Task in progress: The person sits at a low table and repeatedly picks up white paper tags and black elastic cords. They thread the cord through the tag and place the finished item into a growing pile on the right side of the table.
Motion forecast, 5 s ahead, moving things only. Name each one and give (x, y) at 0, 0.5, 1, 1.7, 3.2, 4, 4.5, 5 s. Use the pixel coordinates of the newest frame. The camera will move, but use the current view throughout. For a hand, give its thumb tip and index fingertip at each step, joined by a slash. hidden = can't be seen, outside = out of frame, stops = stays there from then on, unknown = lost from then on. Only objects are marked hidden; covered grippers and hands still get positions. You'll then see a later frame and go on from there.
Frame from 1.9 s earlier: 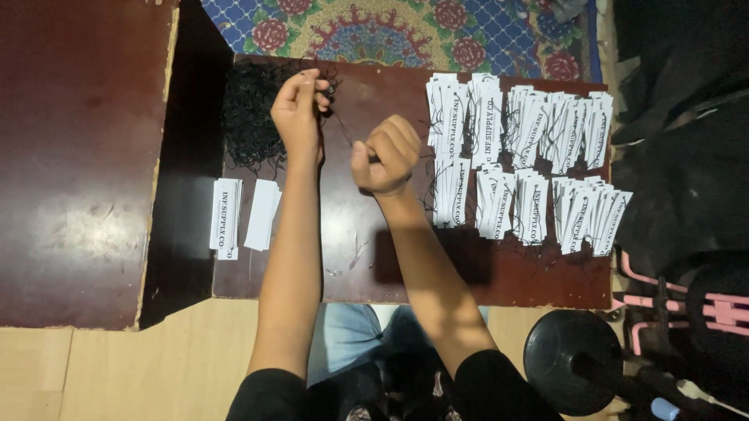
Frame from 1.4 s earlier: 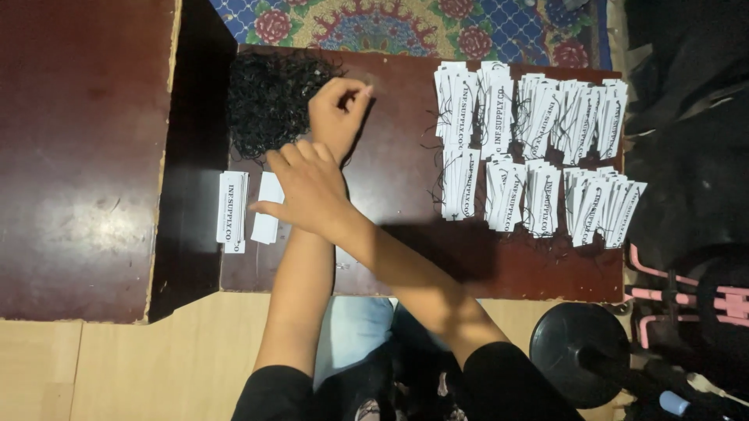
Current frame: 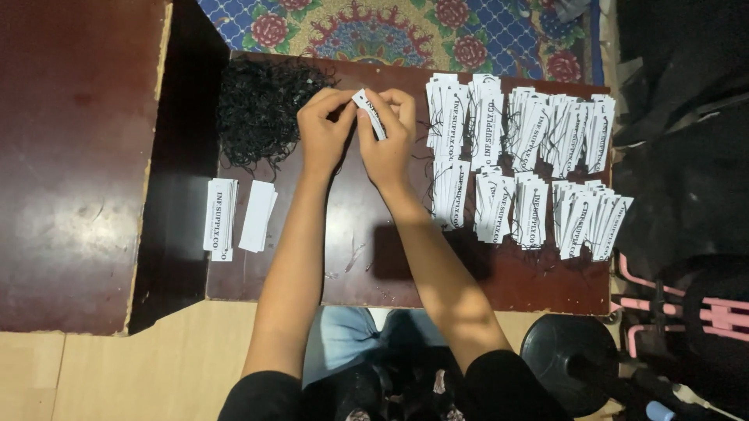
white paper tag: (371, 115) (371, 116) (378, 115) (363, 115) (335, 98) (341, 91) (351, 92) (354, 89)
black elastic cord: (352, 101) (352, 100) (364, 103) (357, 106) (335, 100) (348, 102) (359, 100) (363, 102)
left hand: (357, 101)/(361, 95) (357, 101)/(363, 96) (365, 105)/(371, 98) (345, 91)/(351, 95) (305, 80)/(316, 79) (336, 88)/(330, 73) (362, 99)/(359, 99) (370, 101)/(365, 84)
right hand: (362, 109)/(366, 90) (361, 111)/(365, 91) (371, 106)/(370, 96) (369, 115)/(370, 124) (346, 126)/(352, 109) (351, 119)/(358, 110) (363, 115)/(366, 110) (368, 116)/(373, 102)

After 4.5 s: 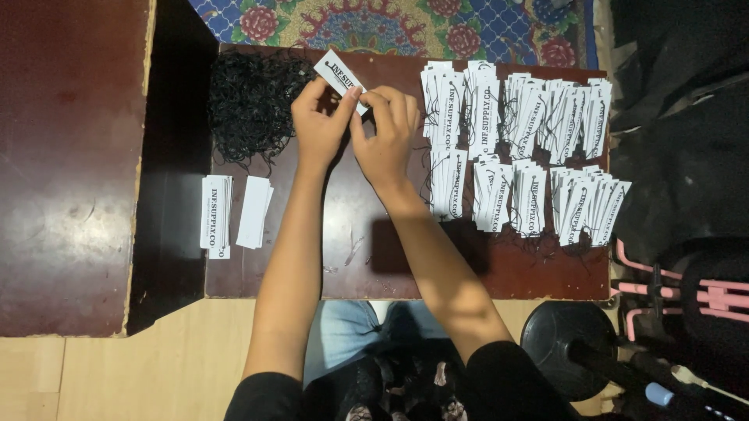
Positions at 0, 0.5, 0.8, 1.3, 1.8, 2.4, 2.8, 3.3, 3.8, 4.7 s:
white paper tag: (344, 82) (347, 78) (345, 80) (360, 86) (363, 92) (542, 52) (538, 108) (528, 115) stops
black elastic cord: hidden hidden hidden hidden hidden hidden hidden hidden (315, 102) (352, 103)
left hand: (355, 89)/(352, 89) (364, 91)/(357, 73) (363, 96)/(355, 66) (368, 103)/(378, 80) (380, 118)/(373, 69) (380, 112)/(376, 92) (377, 99)/(371, 90) (318, 72)/(335, 90) (268, 80)/(311, 84) (341, 83)/(348, 91)
right hand: (357, 106)/(360, 100) (362, 106)/(367, 92) (356, 110)/(361, 88) (362, 101)/(357, 82) (360, 105)/(363, 81) (518, 81)/(536, 60) (533, 126)/(550, 112) (454, 109)/(458, 99) (326, 121)/(316, 109) (365, 105)/(365, 97)

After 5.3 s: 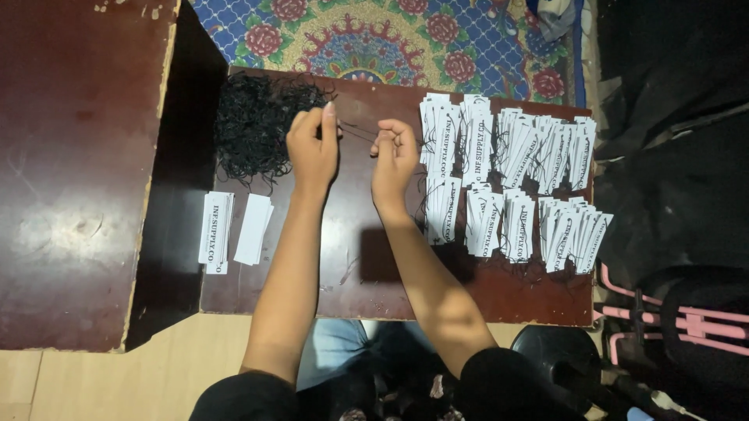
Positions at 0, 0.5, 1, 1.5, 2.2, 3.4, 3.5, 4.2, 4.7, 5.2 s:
white paper tag: (253, 229) (253, 229) (253, 229) (253, 229) (253, 229) (253, 229) (253, 229) (253, 229) (334, 154) (381, 131)
black elastic cord: (357, 130) (352, 131) (361, 128) (365, 124) (367, 124) (364, 121) (356, 122) (353, 123) (354, 116) (354, 113)
left hand: (331, 105)/(335, 133) (306, 102)/(316, 128) (335, 107)/(343, 110) (362, 118)/(371, 123) (363, 120)/(374, 116) (359, 119)/(365, 121) (351, 117)/(359, 118) (347, 113)/(353, 117) (344, 112)/(346, 116) (346, 108)/(354, 121)
right hand: (385, 134)/(380, 126) (401, 132)/(400, 122) (385, 127)/(386, 121) (376, 133)/(367, 120) (375, 126)/(369, 118) (365, 128)/(367, 118) (349, 134)/(352, 125) (249, 234)/(259, 191) (332, 140)/(332, 134) (382, 127)/(380, 122)

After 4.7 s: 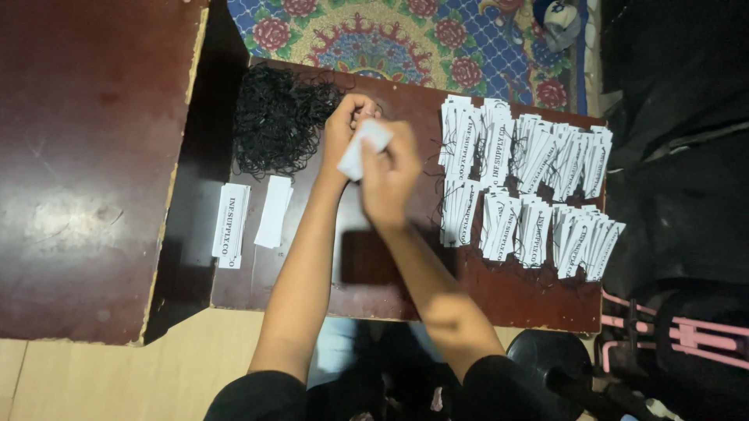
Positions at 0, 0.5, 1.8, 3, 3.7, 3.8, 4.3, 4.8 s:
white paper tag: (364, 150) (407, 129) (387, 122) (404, 130) (411, 131) (412, 131) (413, 130) (401, 122)
black elastic cord: (379, 113) (381, 110) (379, 119) (387, 119) (396, 122) (397, 122) (403, 121) (393, 128)
left hand: (369, 108)/(372, 112) (374, 105)/(381, 118) (378, 113)/(381, 111) (388, 119)/(393, 117) (395, 121)/(402, 119) (395, 121)/(401, 119) (398, 121)/(409, 124) (376, 107)/(384, 112)
right hand: (365, 136)/(365, 129) (409, 126)/(408, 120) (382, 137)/(387, 125) (398, 126)/(400, 111) (405, 127)/(408, 112) (407, 125)/(408, 113) (409, 122)/(410, 118) (405, 148)/(402, 149)

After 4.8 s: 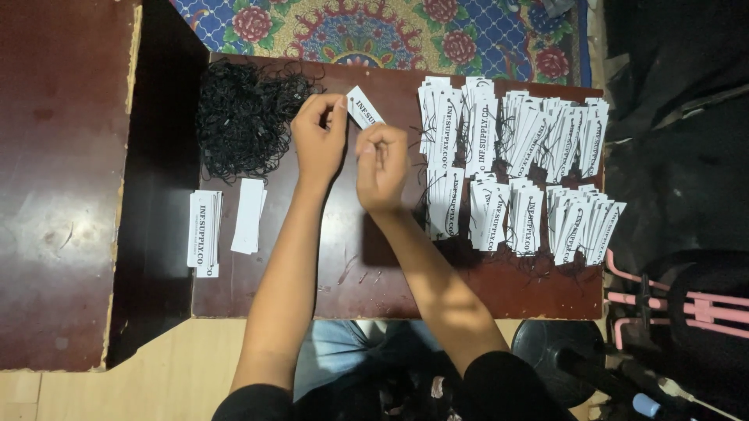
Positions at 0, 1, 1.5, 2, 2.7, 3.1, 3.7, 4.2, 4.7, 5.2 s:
white paper tag: (366, 113) (351, 112) (423, 159) (627, 245) (609, 231) (610, 232) (604, 230) (599, 234) (600, 245) (600, 245)
black elastic cord: (357, 120) (349, 114) (420, 142) hidden hidden hidden hidden hidden hidden hidden
left hand: (340, 98)/(349, 104) (328, 89)/(328, 88) (314, 86)/(337, 97) (336, 88)/(348, 102) (337, 88)/(348, 102) (336, 94)/(348, 107) (338, 94)/(347, 106) (340, 95)/(349, 105) (320, 90)/(335, 105) (263, 85)/(298, 108)
right hand: (369, 142)/(366, 144) (344, 126)/(356, 115) (414, 167)/(429, 150) (610, 250)/(639, 248) (610, 239)/(616, 239) (648, 254)/(638, 254) (616, 229)/(617, 220) (619, 231)/(612, 226) (562, 210)/(559, 203) (337, 150)/(334, 127)

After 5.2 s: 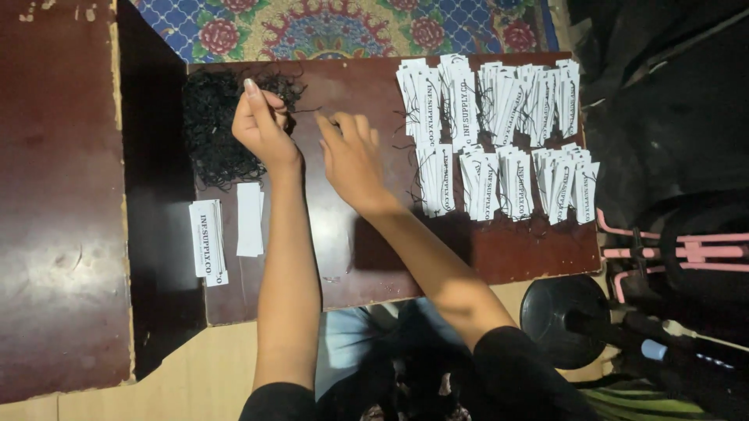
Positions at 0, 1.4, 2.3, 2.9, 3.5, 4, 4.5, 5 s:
black elastic cord: (304, 111) (340, 120) (364, 117) (371, 118) (369, 101) (351, 101) (335, 99) (346, 116)
left hand: (246, 87)/(283, 106) (266, 87)/(293, 102) (281, 87)/(305, 102) (310, 92)/(301, 132) (286, 89)/(278, 74) (351, 108)/(353, 95) (315, 89)/(318, 84) (344, 106)/(339, 107)
right hand: (326, 142)/(320, 121) (392, 121)/(380, 113) (430, 122)/(422, 119) (452, 119)/(446, 115) (375, 96)/(380, 96) (353, 102)/(351, 101) (361, 102)/(350, 95) (255, 176)/(249, 173)

